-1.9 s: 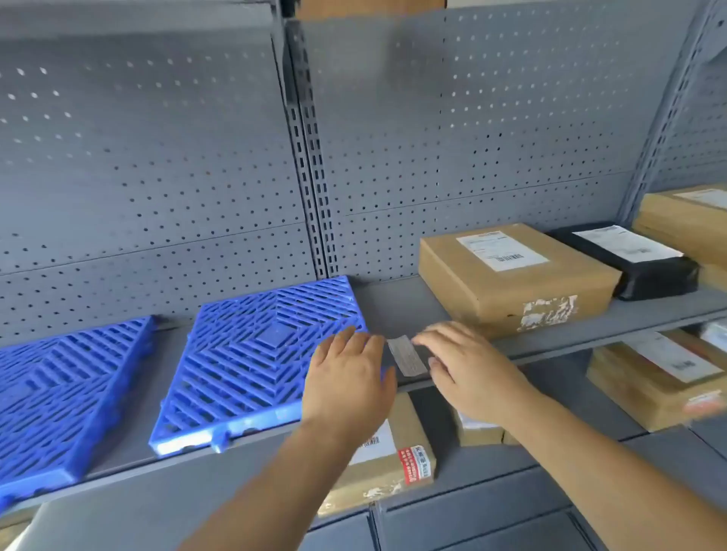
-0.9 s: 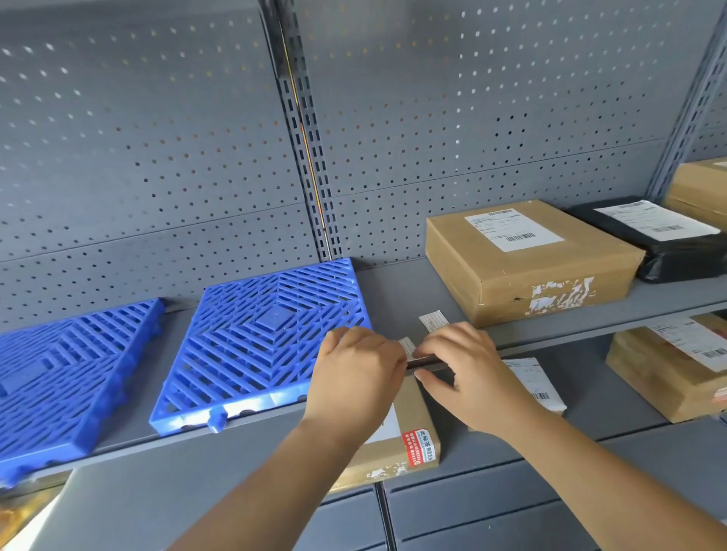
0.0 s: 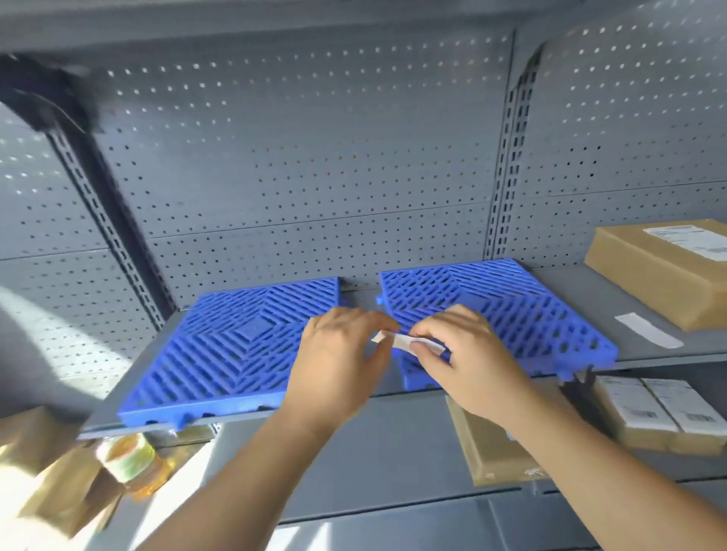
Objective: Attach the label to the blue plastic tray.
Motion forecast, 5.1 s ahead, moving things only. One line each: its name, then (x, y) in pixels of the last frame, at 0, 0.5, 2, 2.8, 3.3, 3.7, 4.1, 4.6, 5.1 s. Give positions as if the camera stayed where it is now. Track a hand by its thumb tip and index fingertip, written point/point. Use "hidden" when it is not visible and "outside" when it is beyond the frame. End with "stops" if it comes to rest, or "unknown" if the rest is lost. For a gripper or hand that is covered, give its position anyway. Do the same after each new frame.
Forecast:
white paper label: (407, 342) (263, 356) (244, 383) (233, 383) stops
white paper label: (649, 331) (649, 331) (649, 331) (649, 331) (649, 331) (649, 331) (658, 336) (680, 337) (631, 309)
left hand: (387, 341)/(393, 331) (225, 365)/(233, 359) (207, 386)/(212, 381) (416, 335)/(403, 317) (609, 334)/(590, 319) (666, 350)/(647, 332) (673, 359)/(661, 340) (672, 347)/(676, 337) (605, 309)/(610, 306)
right hand: (416, 345)/(416, 348) (281, 353)/(280, 362) (272, 391)/(279, 372) (461, 333)/(466, 312) (673, 318)/(644, 301) (721, 356)/(692, 340) (700, 370)/(688, 357) (711, 337)/(709, 341) (639, 309)/(635, 309)

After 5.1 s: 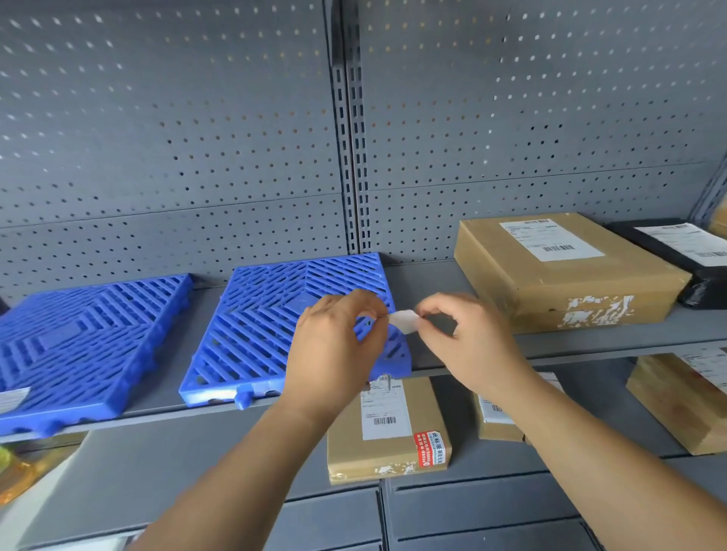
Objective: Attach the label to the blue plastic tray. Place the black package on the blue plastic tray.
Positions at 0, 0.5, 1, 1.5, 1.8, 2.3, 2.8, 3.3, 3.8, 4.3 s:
white paper label: (403, 322) (318, 325) (301, 355) (308, 361) (308, 362) (299, 363) (302, 363) stops
left hand: (378, 321)/(381, 318) (290, 329)/(294, 322) (262, 366)/(271, 360) (272, 377)/(272, 373) (272, 375)/(274, 376) (274, 372)/(276, 353) (368, 385)/(357, 346) (726, 471)/(697, 408) outside outside
right hand: (416, 321)/(415, 320) (333, 321)/(330, 324) (319, 356)/(315, 357) (332, 372)/(327, 372) (332, 371)/(328, 372) (329, 364)/(331, 346) (420, 387)/(430, 340) outside outside outside

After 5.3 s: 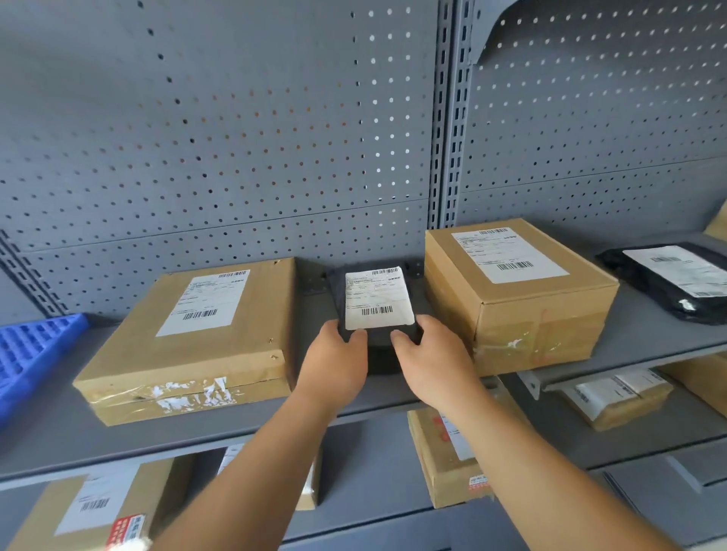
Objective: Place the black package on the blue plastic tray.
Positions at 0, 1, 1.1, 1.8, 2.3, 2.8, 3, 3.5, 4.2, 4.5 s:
thick black package with shipping label: (376, 315) (249, 289) (176, 301) outside outside outside outside outside outside outside
left hand: (355, 329)/(346, 326) (206, 339)/(210, 307) (119, 362)/(122, 327) outside outside outside outside outside outside outside
right hand: (398, 328)/(400, 327) (269, 338)/(279, 301) (188, 356)/(205, 315) outside outside outside outside outside outside outside

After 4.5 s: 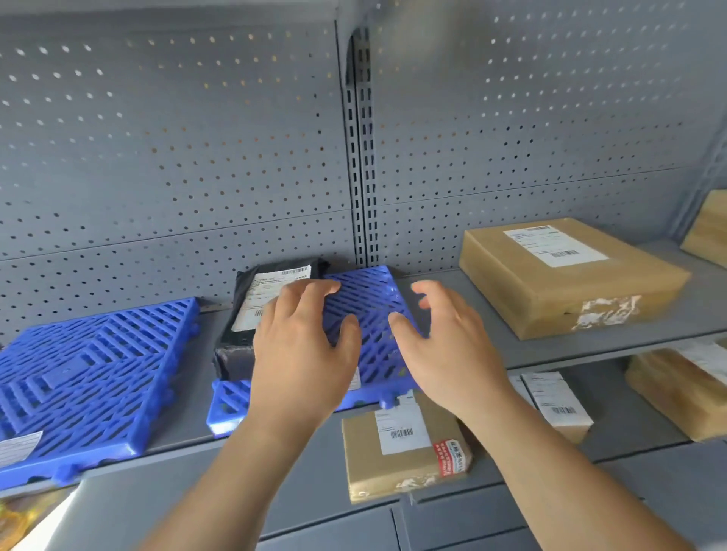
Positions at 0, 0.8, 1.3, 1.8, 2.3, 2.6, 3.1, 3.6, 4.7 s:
left hand: (348, 317)/(334, 287) outside outside outside outside outside outside outside outside
right hand: (395, 312)/(412, 284) outside outside outside outside outside outside outside outside

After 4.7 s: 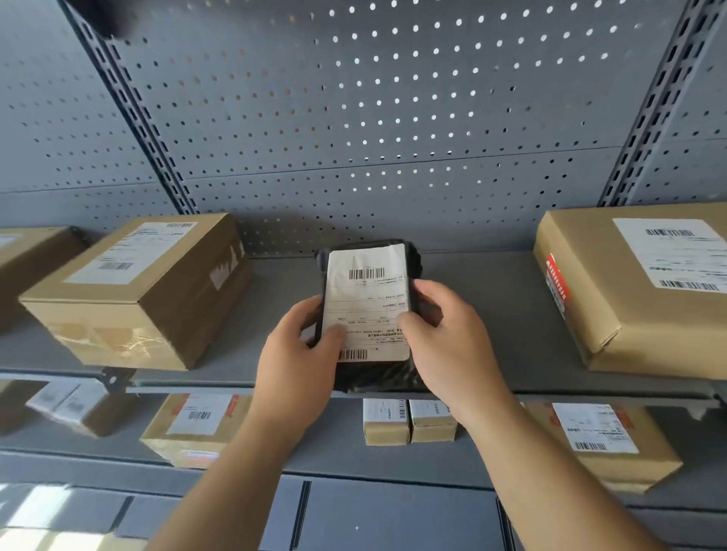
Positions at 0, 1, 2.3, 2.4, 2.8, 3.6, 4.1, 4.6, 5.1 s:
flat black package with shipping label: (368, 316) outside outside outside outside outside outside outside outside
left hand: (335, 321)/(333, 295) outside outside outside outside outside outside outside outside
right hand: (405, 314)/(402, 283) outside outside outside outside outside outside outside outside

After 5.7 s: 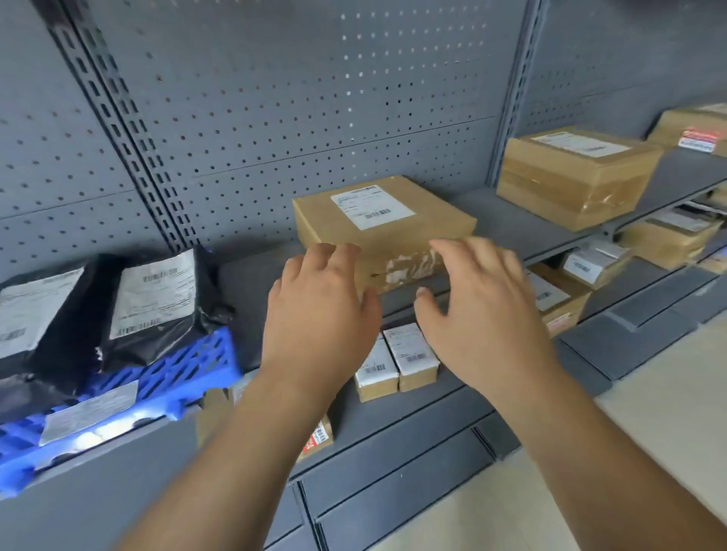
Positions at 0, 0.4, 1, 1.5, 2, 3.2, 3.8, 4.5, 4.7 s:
left hand: (367, 289)/(355, 250) (646, 299)/(631, 256) outside outside outside outside outside outside outside
right hand: (425, 290)/(435, 248) (718, 310)/outside outside outside outside outside outside outside outside

